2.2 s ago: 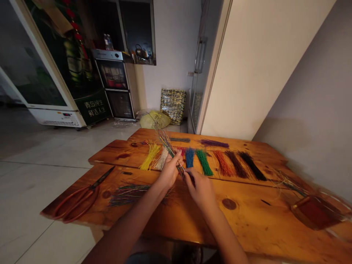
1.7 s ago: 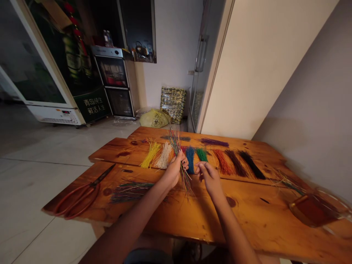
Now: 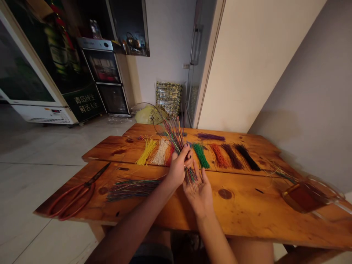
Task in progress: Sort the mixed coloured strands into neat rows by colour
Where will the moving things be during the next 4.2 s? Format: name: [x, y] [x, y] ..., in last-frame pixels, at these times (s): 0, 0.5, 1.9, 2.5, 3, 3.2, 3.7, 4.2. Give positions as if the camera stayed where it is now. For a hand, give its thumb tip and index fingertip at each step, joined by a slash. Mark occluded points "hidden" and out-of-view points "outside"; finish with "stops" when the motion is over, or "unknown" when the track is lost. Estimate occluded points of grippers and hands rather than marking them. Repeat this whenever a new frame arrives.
handful of mixed coloured strands: [182, 153] [189, 160] [196, 165] [189, 158] [193, 161] [194, 165] [195, 172] [195, 183]
left hand: [190, 146]/[188, 155] [202, 157]/[201, 158] [213, 166]/[204, 172] [202, 155]/[193, 171] [204, 164]/[196, 180] [204, 171]/[195, 182] [202, 178]/[204, 184] [203, 188]/[197, 199]
right hand: [201, 169]/[195, 161] [200, 172]/[194, 164] [204, 170]/[200, 164] [201, 172]/[191, 167] [204, 170]/[196, 166] [206, 175]/[211, 166] [196, 175]/[196, 176] [202, 178]/[206, 180]

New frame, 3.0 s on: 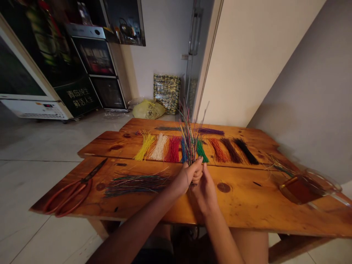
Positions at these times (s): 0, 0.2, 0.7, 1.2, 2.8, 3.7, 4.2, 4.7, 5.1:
handful of mixed coloured strands: [192, 156] [193, 160] [194, 167] [194, 179] [238, 189] [225, 190] [225, 189] [225, 188] [223, 187]
left hand: [204, 159]/[195, 175] [203, 166]/[194, 178] [201, 173]/[203, 179] [202, 183]/[196, 194] [164, 223]/[175, 220] [146, 218]/[157, 210] unknown
right hand: [203, 165]/[195, 161] [206, 170]/[211, 161] [196, 170]/[196, 171] [201, 173]/[205, 174] [236, 194]/[237, 196] [232, 195]/[229, 189] unknown

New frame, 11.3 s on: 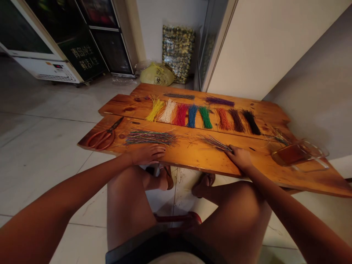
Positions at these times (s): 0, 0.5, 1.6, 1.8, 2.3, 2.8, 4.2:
handful of mixed coloured strands: [220, 145] [220, 146] [195, 143] [195, 142] [196, 142] [198, 142] [208, 134]
left hand: [158, 163]/[164, 157] [159, 163]/[164, 157] [191, 138]/[193, 142] [192, 139]/[190, 146] [191, 138]/[188, 146] [193, 140]/[193, 146] [195, 143]/[198, 140]
right hand: [226, 151]/[228, 148] [226, 151]/[228, 148] [193, 144]/[197, 153] [192, 143]/[196, 153] [194, 143]/[197, 153] [196, 143]/[197, 152] [207, 134]/[207, 144]

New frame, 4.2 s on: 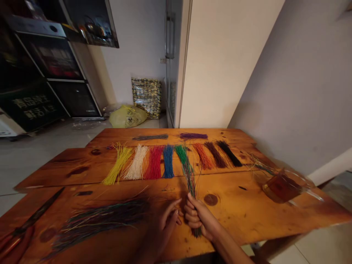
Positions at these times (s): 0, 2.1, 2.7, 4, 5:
handful of mixed coloured strands: [193, 192] [184, 180] [193, 182] [211, 179] [227, 172]
left hand: [178, 212]/[182, 201] [179, 189]/[181, 186] [190, 186]/[190, 188] [174, 179]/[173, 178] [196, 187]/[198, 186]
right hand: [191, 194]/[194, 208] [177, 182]/[176, 190] [192, 179]/[192, 195] [206, 179]/[206, 187] [215, 179]/[216, 182]

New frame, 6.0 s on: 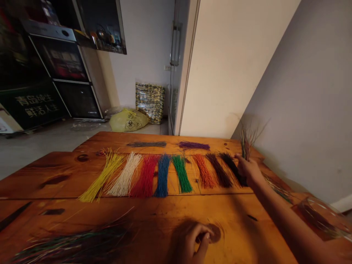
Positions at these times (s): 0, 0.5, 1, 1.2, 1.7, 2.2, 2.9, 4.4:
handful of mixed coloured strands: [246, 153] [208, 218] [182, 229] [178, 225] [184, 221] [182, 214] stops
left hand: [207, 234]/[213, 239] [194, 220]/[197, 218] [197, 240]/[201, 258] [186, 216]/[185, 239] [194, 218]/[188, 235] [193, 217]/[187, 234] stops
right hand: [236, 155]/[233, 158] [200, 216]/[201, 234] [175, 262]/outside [181, 259]/outside [238, 172]/[241, 168] [229, 169]/[231, 167] unknown

